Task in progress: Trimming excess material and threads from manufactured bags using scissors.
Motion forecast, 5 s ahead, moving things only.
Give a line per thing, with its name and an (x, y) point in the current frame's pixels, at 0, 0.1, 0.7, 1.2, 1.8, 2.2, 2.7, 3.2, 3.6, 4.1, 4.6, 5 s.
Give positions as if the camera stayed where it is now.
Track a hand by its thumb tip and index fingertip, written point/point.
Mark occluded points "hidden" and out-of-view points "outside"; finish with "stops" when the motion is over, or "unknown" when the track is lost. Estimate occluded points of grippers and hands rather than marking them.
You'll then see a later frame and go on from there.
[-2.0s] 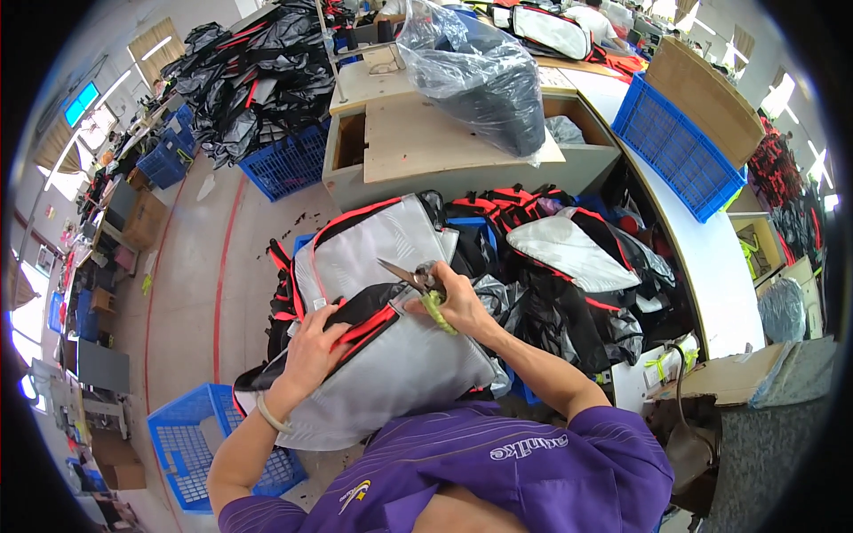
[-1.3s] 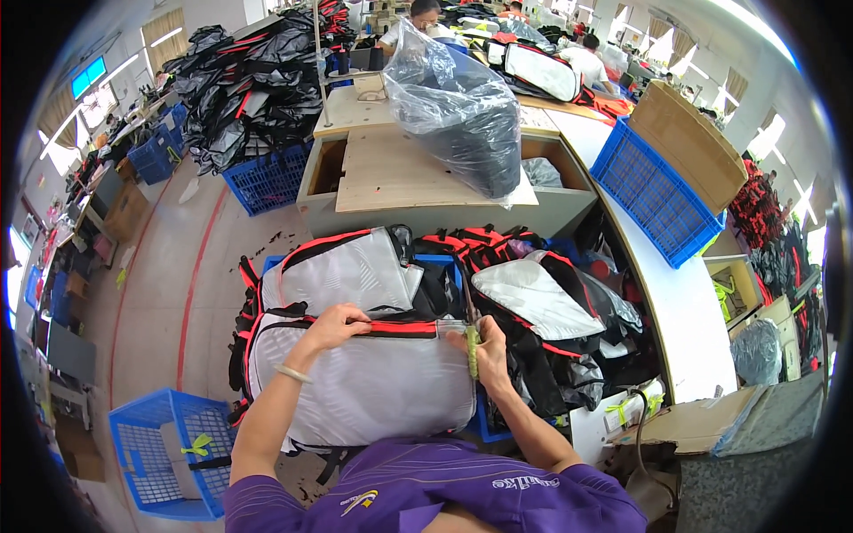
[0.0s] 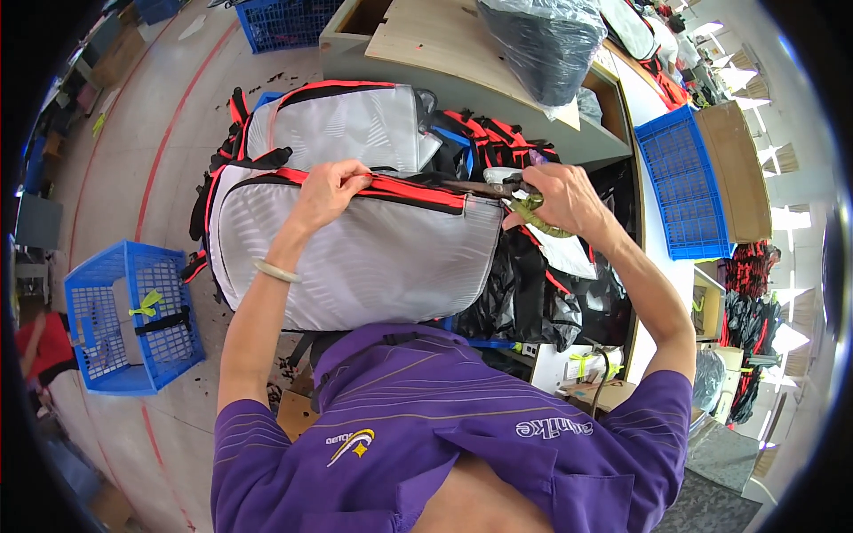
scissors with green wrapped handle: (504, 192) (504, 192) (490, 190) (462, 177) (434, 178) (431, 177) (409, 192) (453, 172) (355, 183) (346, 174) (420, 149) (404, 167)
white and black bag with red zipper: (357, 247) (356, 247) (346, 246) (337, 247) (331, 246) (332, 246) (334, 265) (349, 265) (379, 262) (381, 256) (369, 233) (370, 241)
left hand: (367, 180)/(364, 180) (368, 179)/(366, 179) (367, 183)/(366, 181) (358, 185)/(360, 170) (360, 186)/(353, 154) (361, 185)/(351, 153) (323, 206)/(323, 198) (343, 216)/(329, 210) (326, 196)/(326, 177) (323, 196)/(318, 189) (310, 184)/(309, 193) (313, 193)/(311, 201)
right hand: (512, 225)/(535, 186) (510, 229)/(535, 191) (498, 229)/(524, 180) (468, 224)/(498, 174) (442, 221)/(481, 185) (434, 217)/(477, 179) (429, 215)/(434, 194) (432, 199)/(448, 165) (371, 211)/(376, 176) (353, 191)/(360, 168) (434, 195)/(436, 138) (424, 210)/(426, 156)

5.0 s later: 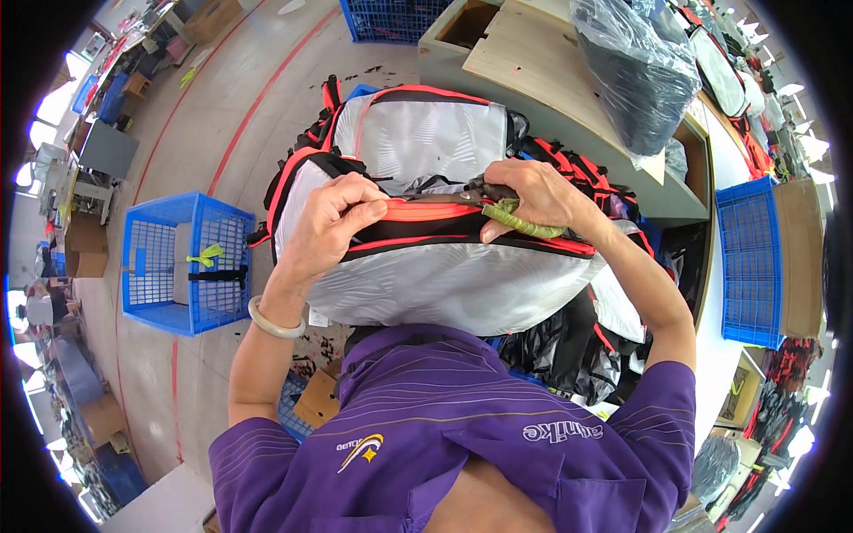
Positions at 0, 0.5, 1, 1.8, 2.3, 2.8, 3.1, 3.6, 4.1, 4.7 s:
scissors with green wrapped handle: (477, 197) (477, 202) (479, 208) (501, 186) (532, 289) (508, 218) (621, 207) (561, 212) (569, 172) (556, 170)
white and black bag with red zipper: (429, 264) (430, 261) (435, 265) (442, 263) (441, 219) (419, 213) (456, 283) (451, 276) (449, 240) (433, 240)
left hand: (384, 209)/(380, 214) (386, 208)/(384, 216) (390, 208)/(400, 211) (392, 200)/(400, 201) (436, 269)/(436, 236) (409, 246)/(400, 244) (290, 194)/(287, 203) (427, 201)/(422, 197) (421, 184)/(414, 182) (425, 194)/(414, 191)
right hand: (487, 244)/(500, 191) (486, 251)/(500, 194) (487, 254)/(504, 198) (483, 219)/(521, 191) (516, 289)/(537, 285) (490, 226)/(513, 218) (557, 213)/(600, 185) (539, 216)/(570, 214) (538, 182)/(563, 174) (569, 203)/(577, 150)

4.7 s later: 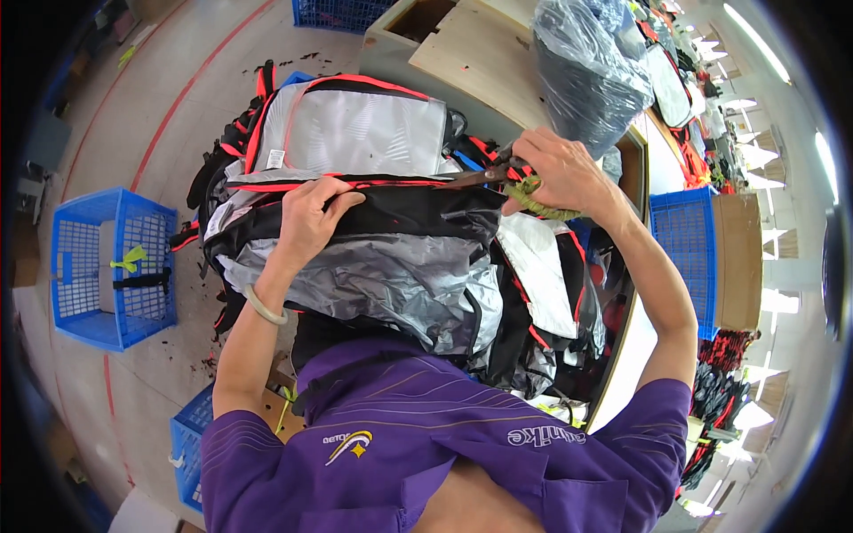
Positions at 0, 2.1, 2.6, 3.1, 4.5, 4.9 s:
scissors with green wrapped handle: (500, 176) (434, 168) (484, 178) (384, 179) (410, 217) (399, 218)
left hand: (359, 197)/(348, 193) (354, 210)/(324, 213) (317, 250)/(310, 228) (346, 224)/(330, 217) (347, 226)/(315, 177) (348, 230)/(305, 159)
right hand: (511, 210)/(523, 157) (435, 209)/(461, 173) (465, 223)/(480, 202) (368, 218)/(387, 199) (409, 262)/(438, 218) (400, 260)/(431, 218)

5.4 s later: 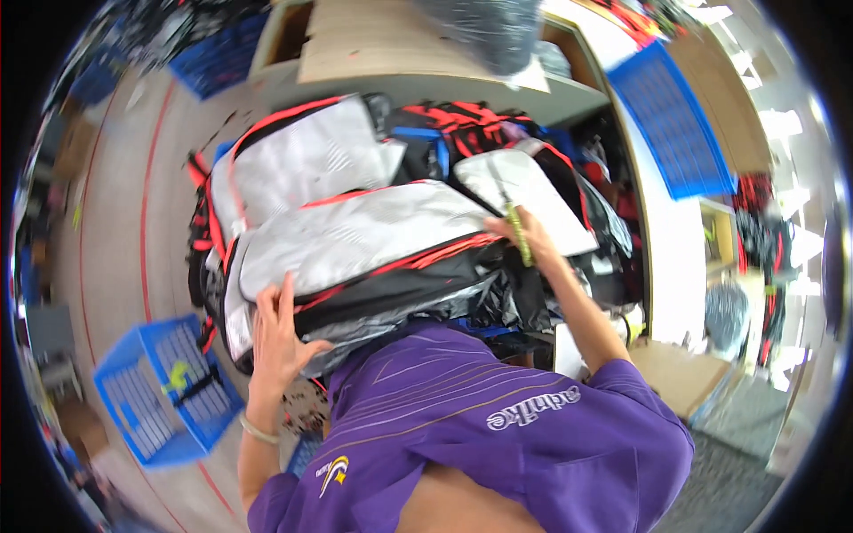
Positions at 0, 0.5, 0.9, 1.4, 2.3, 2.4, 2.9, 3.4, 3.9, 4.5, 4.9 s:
scissors with green wrapped handle: (510, 209) (697, 182) (733, 344) (467, 149) (357, 152) (336, 182) (523, 204) (589, 199) (489, 178) (482, 163) (447, 157)
white and black bag with red zipper: (367, 264) (411, 153) (600, 204) (572, 203) stops
white and black bag with red zipper: (307, 160) (307, 160) (307, 160) (307, 160) (298, 226) (284, 227) (273, 273) (297, 294) (330, 309) (338, 288) (339, 295)
left hand: (325, 343)/(292, 277) (369, 109)/(362, 79) (516, 214)/(536, 158) (360, 261)/(341, 234) (316, 324)/(311, 301) (241, 254)/(227, 235) (252, 216)/(283, 152) (204, 230)/(230, 189) (300, 252)/(309, 238) (298, 230)/(295, 233) (297, 240)/(295, 244)
right hand: (490, 224)/(512, 218) (679, 193)/(683, 167) (724, 321)/(725, 328) (467, 132)/(459, 132) (338, 174)/(357, 160) (315, 202)/(333, 179) (428, 262)/(469, 202) (506, 237)/(553, 200) (451, 206)/(484, 195) (481, 200)/(504, 146) (467, 186)/(467, 133)

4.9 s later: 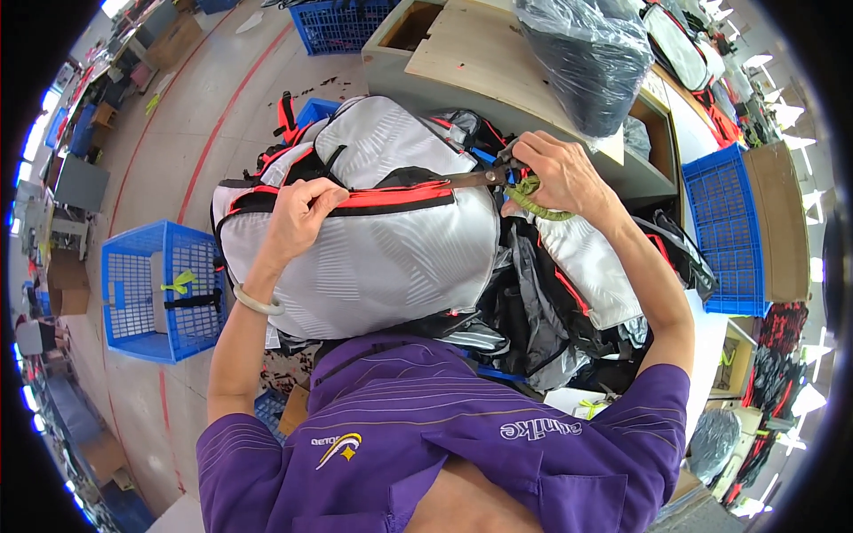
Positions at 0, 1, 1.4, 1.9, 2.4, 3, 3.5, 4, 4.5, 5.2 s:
scissors with green wrapped handle: (501, 176) (464, 185) (469, 175) (439, 193) (458, 232) (384, 170) (347, 170) (419, 189) (412, 202) (482, 143)
white and black bag with red zipper: (360, 260) (351, 262) (357, 258) (349, 261) (356, 267) (375, 268) (365, 258) (378, 262) (375, 263) (381, 248)
left hand: (344, 194)/(341, 198) (334, 211)/(336, 212) (335, 215)/(340, 194) (343, 217)/(341, 179) (287, 201)/(286, 189) (333, 213)/(330, 224) (306, 208)/(306, 211) (320, 243)/(313, 221) (321, 248)/(294, 211) (337, 222)/(317, 158)
right hand: (510, 209)/(525, 161) (481, 220)/(490, 168) (474, 219)/(490, 171) (443, 232)/(464, 185) (452, 263)/(476, 232) (377, 213)/(384, 182) (345, 206)/(359, 165) (438, 231)/(435, 171) (431, 244)/(444, 191) (452, 176)/(488, 157)

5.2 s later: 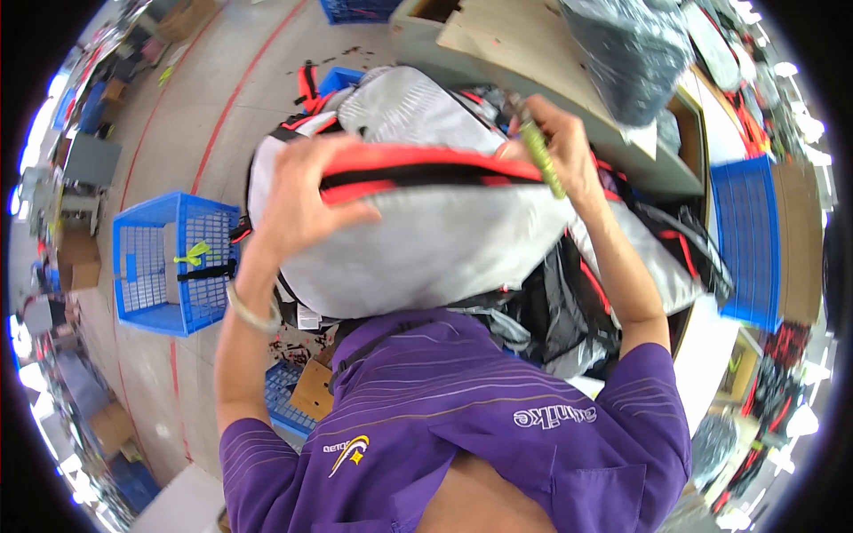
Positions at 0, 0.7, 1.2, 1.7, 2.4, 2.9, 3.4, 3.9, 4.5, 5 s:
scissors with green wrapped handle: (528, 127) (525, 225) (512, 213) (596, 216) (707, 328) (522, 205) (519, 188) (520, 187) (499, 183) (438, 169)
white and black bag with red zipper: (413, 229) (412, 198) (379, 207) (360, 247) (360, 333) (399, 209) (398, 208) (391, 204) (383, 207) (373, 212)
left hand: (367, 201)/(347, 132) (420, 262)/(423, 245) (365, 241)/(360, 216) (366, 288)/(354, 277) (329, 321)/(308, 297) (394, 225)/(381, 223) (387, 229)/(377, 228) (374, 224)/(368, 226) (376, 218)/(370, 223) (388, 229)/(386, 223)
right hand: (495, 159)/(532, 141) (503, 223)/(517, 229) (462, 237)/(492, 215) (504, 243)/(547, 219) (575, 286)/(643, 271) (502, 231)/(534, 215) (534, 218)/(540, 166) (530, 221)/(538, 177) (511, 216)/(519, 167) (436, 209)/(451, 172)

